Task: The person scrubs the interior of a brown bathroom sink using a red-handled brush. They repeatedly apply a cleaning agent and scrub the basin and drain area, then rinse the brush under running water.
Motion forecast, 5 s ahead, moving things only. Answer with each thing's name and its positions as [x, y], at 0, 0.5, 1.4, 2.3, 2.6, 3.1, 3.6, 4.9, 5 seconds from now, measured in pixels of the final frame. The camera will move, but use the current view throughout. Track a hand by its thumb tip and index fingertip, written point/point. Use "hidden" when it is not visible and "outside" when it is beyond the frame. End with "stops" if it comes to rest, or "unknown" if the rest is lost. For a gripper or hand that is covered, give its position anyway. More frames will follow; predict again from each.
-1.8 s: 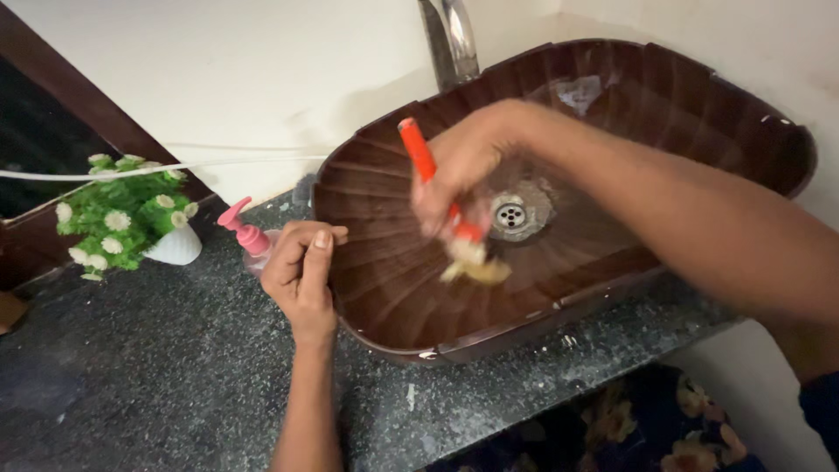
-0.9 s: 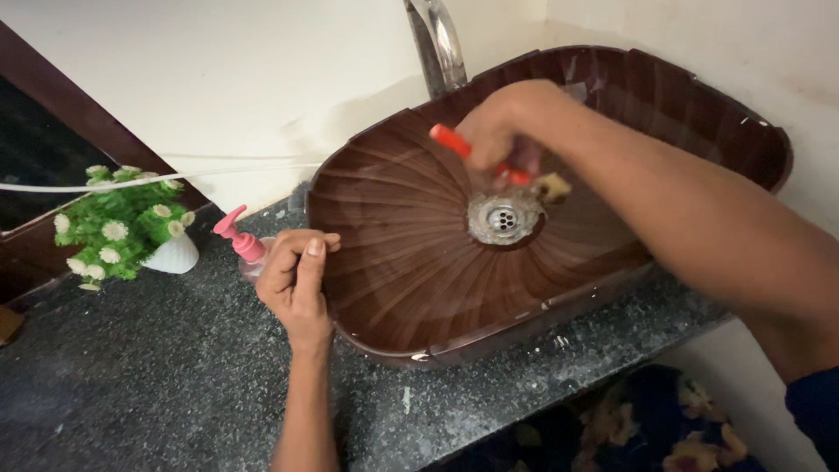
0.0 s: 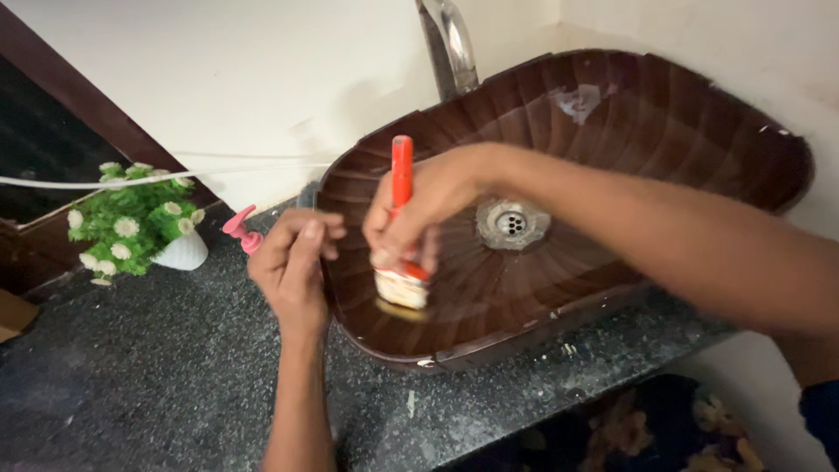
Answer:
red-handled brush: [401, 228] [437, 208] [429, 159] [392, 184] [435, 174] [461, 152] [447, 169] [391, 215] [407, 185]
left hand: [316, 224]/[333, 222] [345, 190]/[356, 188] [340, 196]/[351, 194] [341, 195]/[353, 190] [341, 193]/[353, 189] [329, 194]/[332, 176] [332, 194]/[337, 175] stops
right hand: [380, 265]/[401, 271] [412, 232]/[436, 228] [432, 186]/[429, 187] [384, 215]/[392, 218] [429, 197]/[450, 191] [484, 170]/[492, 170] [419, 193]/[441, 202] [403, 231]/[397, 232] [417, 202]/[414, 206]

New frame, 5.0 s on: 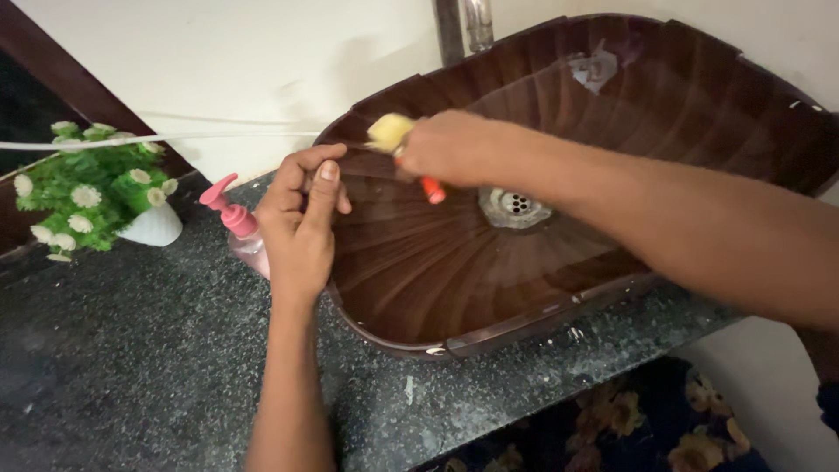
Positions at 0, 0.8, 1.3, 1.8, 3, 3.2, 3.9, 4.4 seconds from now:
red-handled brush: [413, 163] [519, 97] [502, 98] [462, 155] [570, 83] [453, 193] [451, 186] [457, 158]
right hand: [423, 182]/[419, 186] [532, 136]/[549, 117] [484, 134]/[490, 136] [439, 186]/[462, 194] [556, 113]/[566, 119] [434, 225]/[460, 230] [438, 207]/[450, 219] [427, 184]/[447, 194]

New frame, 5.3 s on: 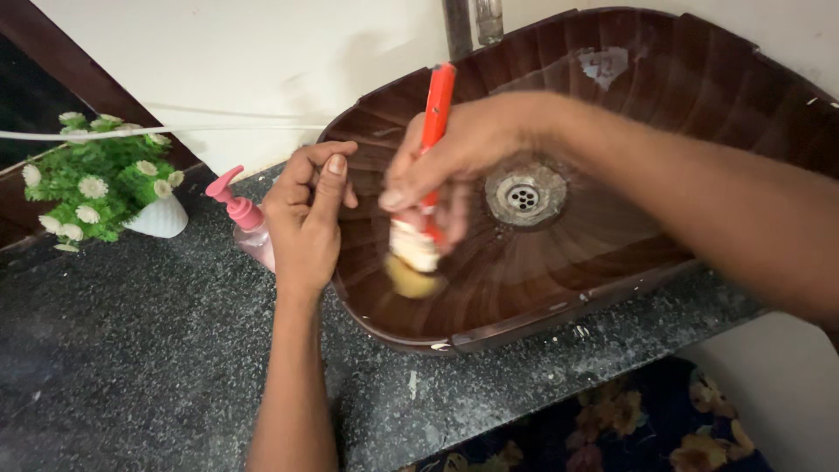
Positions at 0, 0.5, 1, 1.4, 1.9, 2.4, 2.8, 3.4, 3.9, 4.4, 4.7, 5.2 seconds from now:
red-handled brush: [426, 184] [416, 156] [388, 175] [439, 190] [553, 83] [437, 155] [605, 57] [476, 179] [560, 198] [683, 133] [614, 105] [462, 149]
left hand: [341, 157]/[353, 149] [334, 160]/[347, 152] [335, 159]/[347, 151] [334, 161]/[347, 150] [333, 161]/[346, 151] [344, 157]/[356, 149] [336, 158]/[350, 151] [340, 156]/[352, 148] [340, 162]/[354, 153] [340, 159]/[354, 152] [346, 160]/[357, 151] [362, 168]/[365, 160]
right hand: [392, 207]/[420, 230] [397, 179]/[389, 188] [383, 211]/[379, 203] [445, 213]/[452, 203] [542, 108]/[541, 105] [408, 176]/[413, 193] [592, 73]/[600, 75] [449, 206]/[469, 223] [526, 224]/[565, 234] [674, 156]/[710, 159] [601, 115]/[610, 113] [447, 161]/[463, 173]

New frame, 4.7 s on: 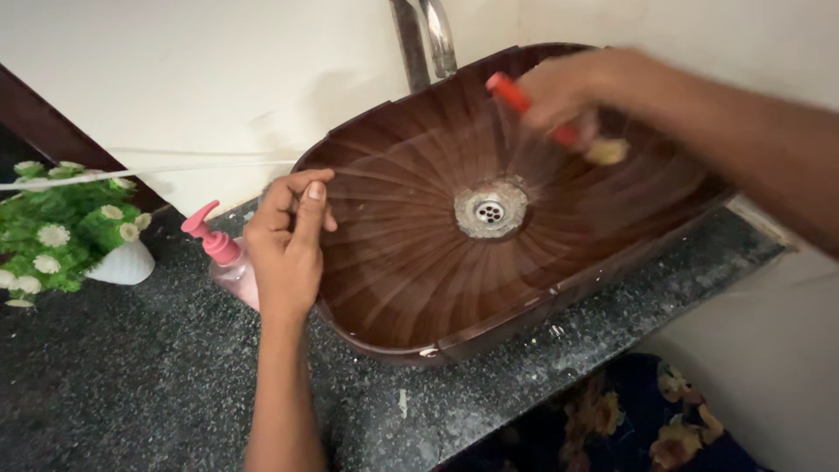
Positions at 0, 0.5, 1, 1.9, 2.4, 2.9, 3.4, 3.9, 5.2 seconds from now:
red-handled brush: [554, 123] [426, 169] [405, 187] [375, 176] [411, 186] [414, 215] [385, 200] [380, 196] [391, 204]
left hand: [320, 185]/[330, 177] [336, 192]/[338, 185] [379, 195]/[351, 133] [373, 166]/[359, 154] [404, 175]/[395, 168] [393, 181]/[383, 173] [370, 178]/[359, 167] [358, 180]/[358, 160] [393, 192]/[385, 184]
right hand: [545, 132]/[552, 131] [414, 181]/[430, 191] [393, 217]/[429, 207] [403, 188]/[414, 180] [397, 42]/[409, 31] [401, 69]/[408, 57] [398, 70]/[402, 58] stops

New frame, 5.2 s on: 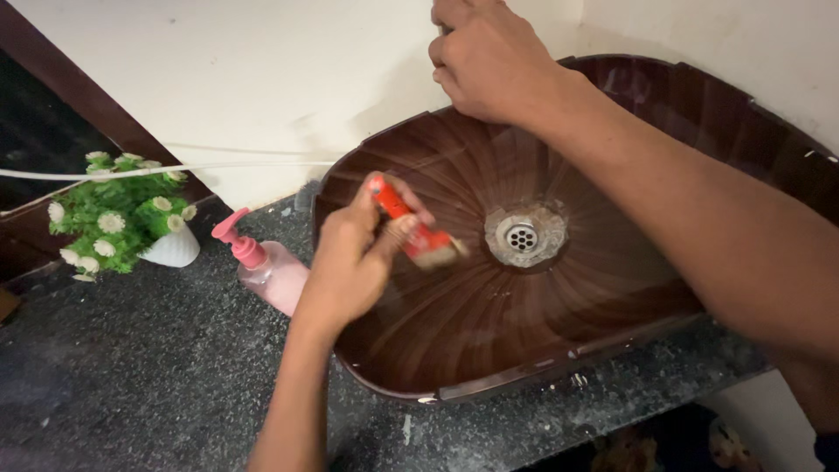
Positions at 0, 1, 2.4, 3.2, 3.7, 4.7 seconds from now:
red-handled brush: [412, 226] [366, 196] [450, 148] [500, 184] [455, 151] [542, 198]
left hand: [415, 213]/[408, 204] [364, 191]/[357, 182] [444, 156]/[453, 143] [499, 172]/[501, 158] [436, 177]/[449, 146] [520, 168]/[535, 168]

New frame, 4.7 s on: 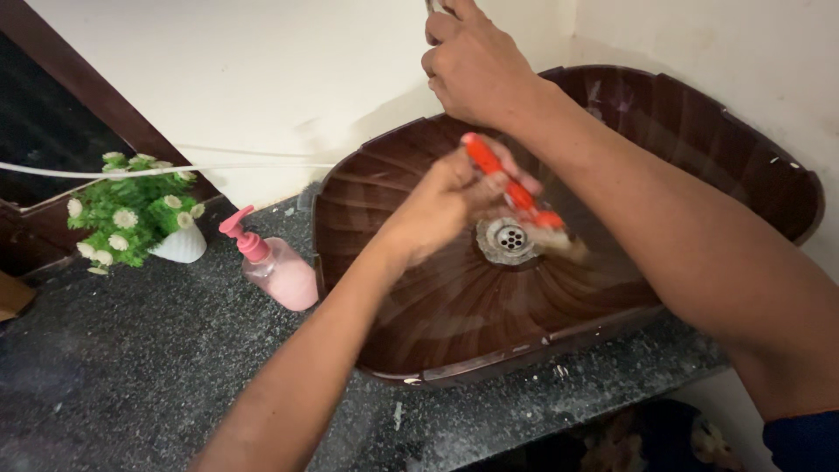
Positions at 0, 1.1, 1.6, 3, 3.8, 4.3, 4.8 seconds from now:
red-handled brush: [523, 199] [471, 201] [506, 193] [389, 198] [356, 178] [347, 175] [343, 176]
left hand: [503, 172]/[516, 172] [470, 179]/[474, 171] [495, 196]/[513, 180] [381, 184]/[386, 177] [355, 183]/[354, 171] [347, 178]/[344, 165] [325, 181]/[331, 164]

